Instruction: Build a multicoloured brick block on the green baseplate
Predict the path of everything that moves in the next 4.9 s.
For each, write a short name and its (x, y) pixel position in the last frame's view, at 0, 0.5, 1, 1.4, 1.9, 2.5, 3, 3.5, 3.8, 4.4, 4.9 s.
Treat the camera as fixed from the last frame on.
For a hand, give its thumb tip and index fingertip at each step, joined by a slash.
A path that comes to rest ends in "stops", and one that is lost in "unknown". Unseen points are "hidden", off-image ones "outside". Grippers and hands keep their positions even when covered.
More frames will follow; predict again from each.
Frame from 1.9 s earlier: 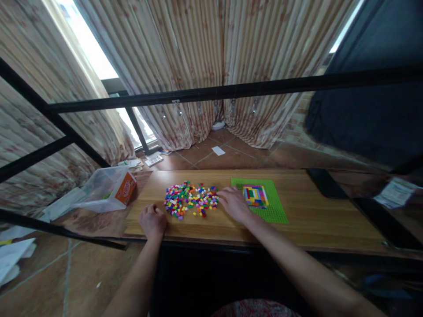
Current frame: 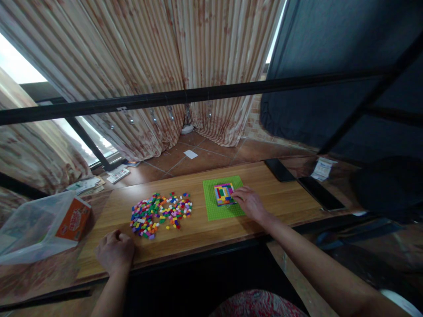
right hand: (232, 197)/(230, 201) (233, 197)/(230, 202) (234, 196)/(231, 199) (233, 197)/(231, 197) (232, 198)/(233, 194) (242, 197)/(244, 196) (192, 223)/(187, 225) (178, 228)/(175, 233) (168, 227)/(164, 231) (162, 225)/(158, 228) (143, 231)/(142, 229)

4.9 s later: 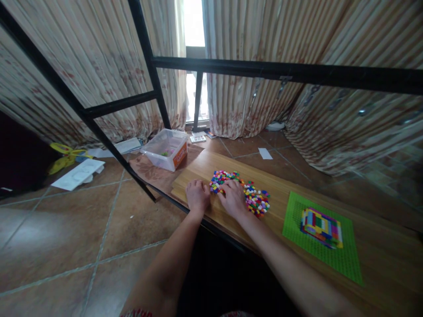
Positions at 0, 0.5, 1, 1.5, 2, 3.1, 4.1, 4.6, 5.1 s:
pile of loose multicoloured bricks: (240, 191) (240, 191) (240, 191) (240, 191) (240, 191) (240, 191) (231, 187) stops
small pale brick: (219, 191) (221, 193) (302, 237) (338, 237) (336, 235) hidden hidden hidden hidden
right hand: (218, 192)/(217, 190) (224, 194)/(222, 196) (305, 238)/(299, 238) (339, 240)/(330, 237) (341, 245)/(331, 235) (307, 232)/(301, 222) (246, 186)/(246, 180) (239, 180)/(237, 179) (240, 184)/(239, 183)

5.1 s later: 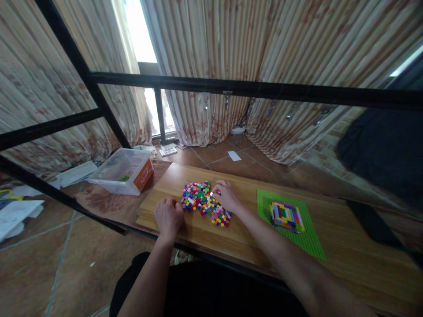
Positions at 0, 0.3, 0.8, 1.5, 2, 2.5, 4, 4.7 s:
small orange brick: hidden hidden hidden hidden hidden hidden (216, 191) (220, 199)
left hand: (176, 203)/(177, 203) (185, 196)/(187, 191) (203, 197)/(206, 193) (194, 195)/(196, 191) (193, 193)/(196, 189) (203, 190)/(207, 194) (218, 192)/(217, 197) (200, 190)/(203, 192)
right hand: (213, 194)/(212, 193) (211, 193)/(209, 193) (214, 190)/(213, 191) (203, 191)/(206, 192) (205, 192)/(205, 192) (209, 194)/(210, 198) (215, 195)/(215, 197) (222, 201)/(218, 200)

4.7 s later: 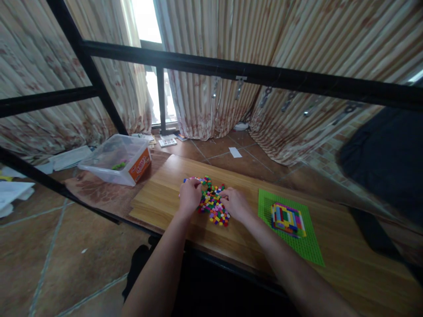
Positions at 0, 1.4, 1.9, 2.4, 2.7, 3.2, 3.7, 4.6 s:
small orange brick: (220, 196) (307, 243) (293, 229) (285, 222) stops
small black brick: hidden hidden hidden hidden hidden hidden (266, 229) (302, 231)
left hand: (199, 185)/(203, 187) (209, 186)/(206, 189) (207, 183)/(203, 185) (213, 184)/(211, 190) (222, 188)/(221, 193) (231, 193)/(229, 198) (271, 231)/(267, 228) (285, 242)/(277, 237)
right hand: (222, 198)/(217, 197) (309, 246)/(305, 242) (300, 233)/(294, 230) (290, 226)/(285, 222) (290, 226)/(283, 223) (289, 227)/(280, 224) (289, 250)/(282, 238) (305, 237)/(298, 232)

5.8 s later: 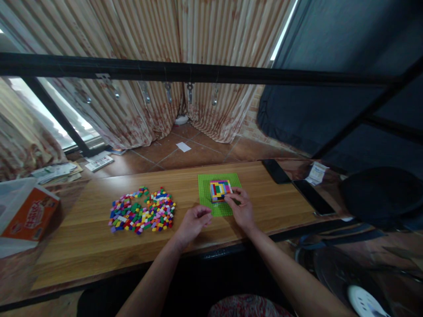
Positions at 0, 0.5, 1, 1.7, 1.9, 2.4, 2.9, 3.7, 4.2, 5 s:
small red brick: hidden hidden hidden (169, 227) (169, 229) (192, 224) (232, 199) (227, 195) (226, 194) hidden
left hand: (214, 216)/(212, 214) (213, 216)/(209, 204) (210, 218)/(207, 209) (124, 200)/(123, 197) (125, 200)/(125, 198) (137, 199)/(135, 196) (155, 198)/(153, 196) (156, 196)/(153, 194) (158, 196)/(155, 195) (177, 207)/(173, 201)
right hand: (227, 198)/(225, 198) (225, 196)/(228, 195) (238, 190)/(236, 192) (183, 232)/(180, 233) (172, 232)/(173, 231) (193, 225)/(191, 227) (232, 201)/(229, 200) (227, 198)/(226, 197) (226, 196)/(228, 195) (239, 194)/(237, 194)

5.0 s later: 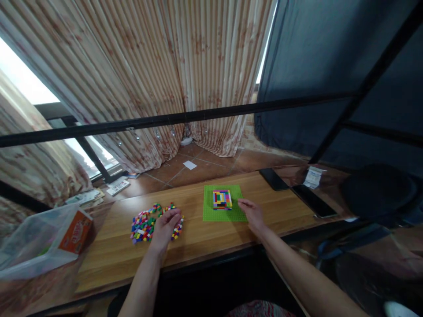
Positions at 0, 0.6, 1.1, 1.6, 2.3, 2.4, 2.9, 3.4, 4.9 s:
green baseplate with multicoloured brick block: (223, 203) (223, 203) (232, 221) (227, 222) (225, 220) (225, 220) (225, 224) (224, 223) (220, 222)
left hand: (184, 215)/(182, 212) (221, 304)/(217, 302) (219, 301)/(216, 299) (224, 233)/(211, 220) (216, 212)/(210, 203) (216, 212)/(210, 203) (219, 216)/(212, 206) (187, 243)/(185, 232) (176, 242)/(175, 243)
right hand: (238, 203)/(237, 203) (247, 222)/(241, 216) (228, 267)/(218, 261) (246, 230)/(243, 221) (223, 204)/(222, 197) (224, 206)/(222, 199) (225, 209)/(221, 203) (224, 210)/(222, 204) (225, 206)/(224, 201)

